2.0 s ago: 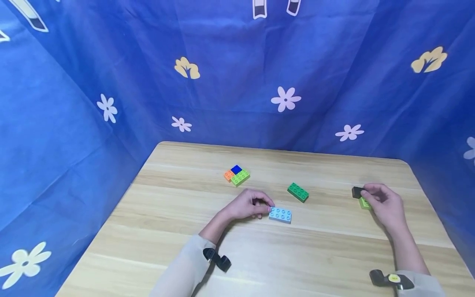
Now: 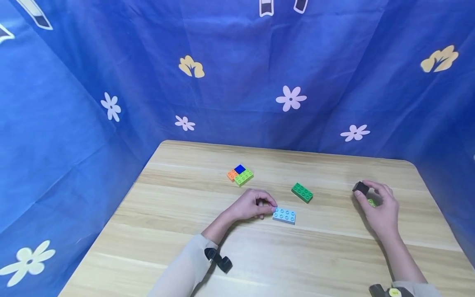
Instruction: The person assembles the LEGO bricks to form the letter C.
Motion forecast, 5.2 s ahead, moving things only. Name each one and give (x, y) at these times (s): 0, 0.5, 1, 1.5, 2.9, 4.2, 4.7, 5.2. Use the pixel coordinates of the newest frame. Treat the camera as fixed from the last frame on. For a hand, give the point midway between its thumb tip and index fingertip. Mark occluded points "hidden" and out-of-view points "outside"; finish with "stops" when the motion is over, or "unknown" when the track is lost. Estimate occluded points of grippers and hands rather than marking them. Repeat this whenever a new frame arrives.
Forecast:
black square LEGO brick: (361, 189) (343, 192) (321, 202) (311, 206) (300, 216) (297, 216) stops
right hand: (350, 188) (332, 193) (308, 202) (297, 207) (285, 216) (281, 216) stops

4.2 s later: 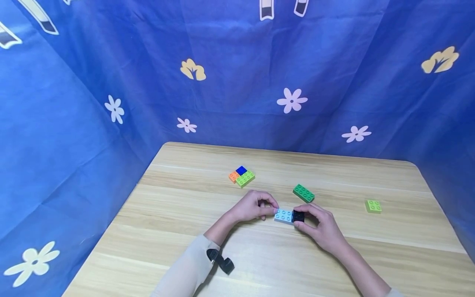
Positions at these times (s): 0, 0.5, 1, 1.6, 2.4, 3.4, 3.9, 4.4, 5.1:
left hand: (265, 211) (265, 211) (265, 212) (265, 212) (265, 212) (255, 194) (217, 169) (215, 172) (221, 175)

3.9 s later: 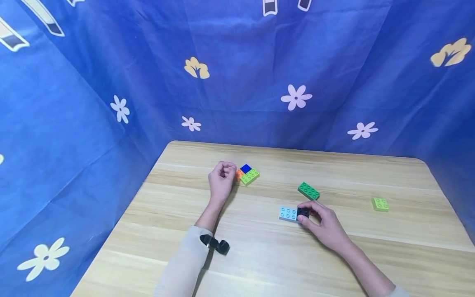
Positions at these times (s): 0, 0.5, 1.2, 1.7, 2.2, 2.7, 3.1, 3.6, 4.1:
orange square LEGO brick: (239, 174) (239, 174) (239, 174) (238, 173) (238, 174) (237, 173) (236, 171) (240, 170) (253, 178)
left hand: (221, 168) (220, 170) (225, 174) (225, 174) (224, 173) (225, 175) (225, 173) (229, 172) (242, 180)

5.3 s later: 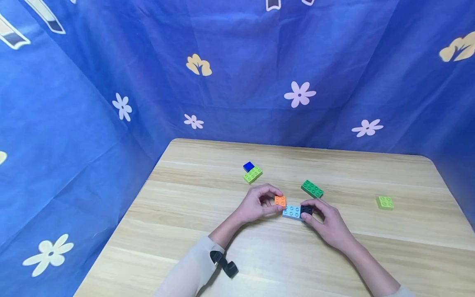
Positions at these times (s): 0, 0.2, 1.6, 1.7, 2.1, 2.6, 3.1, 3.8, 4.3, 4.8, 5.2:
orange square LEGO brick: (280, 201) (281, 203) (283, 207) stops
left hand: (270, 204) (272, 207) (275, 210) (275, 210) (275, 211) (275, 211) (276, 211) (276, 211) (268, 198) (238, 176) (233, 174)

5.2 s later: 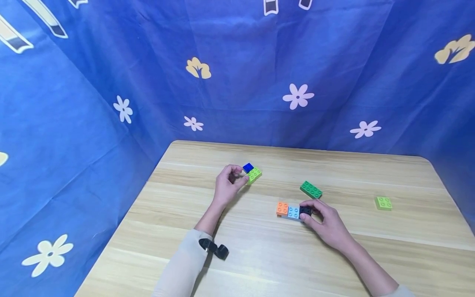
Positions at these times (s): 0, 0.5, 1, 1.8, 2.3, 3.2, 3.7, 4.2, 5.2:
lime green square LEGO brick: (250, 177) (249, 178) (250, 177) (262, 187) (280, 198) (282, 205) stops
left hand: (232, 175) (236, 182) (237, 181) (249, 188) (267, 198) (271, 206) stops

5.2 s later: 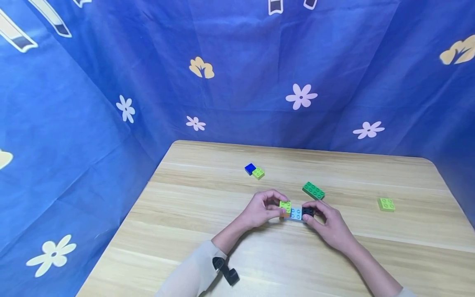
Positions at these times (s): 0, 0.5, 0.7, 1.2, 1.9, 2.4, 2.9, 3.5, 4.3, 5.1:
dark blue square LEGO brick: (250, 168) (250, 168) (250, 168) (250, 168) (250, 168) (250, 168) (250, 168) (250, 168) (256, 168) (280, 189)
left hand: (274, 208) (276, 208) (278, 208) (278, 208) (279, 208) (258, 185) (232, 167) (236, 167) (242, 168) (266, 188)

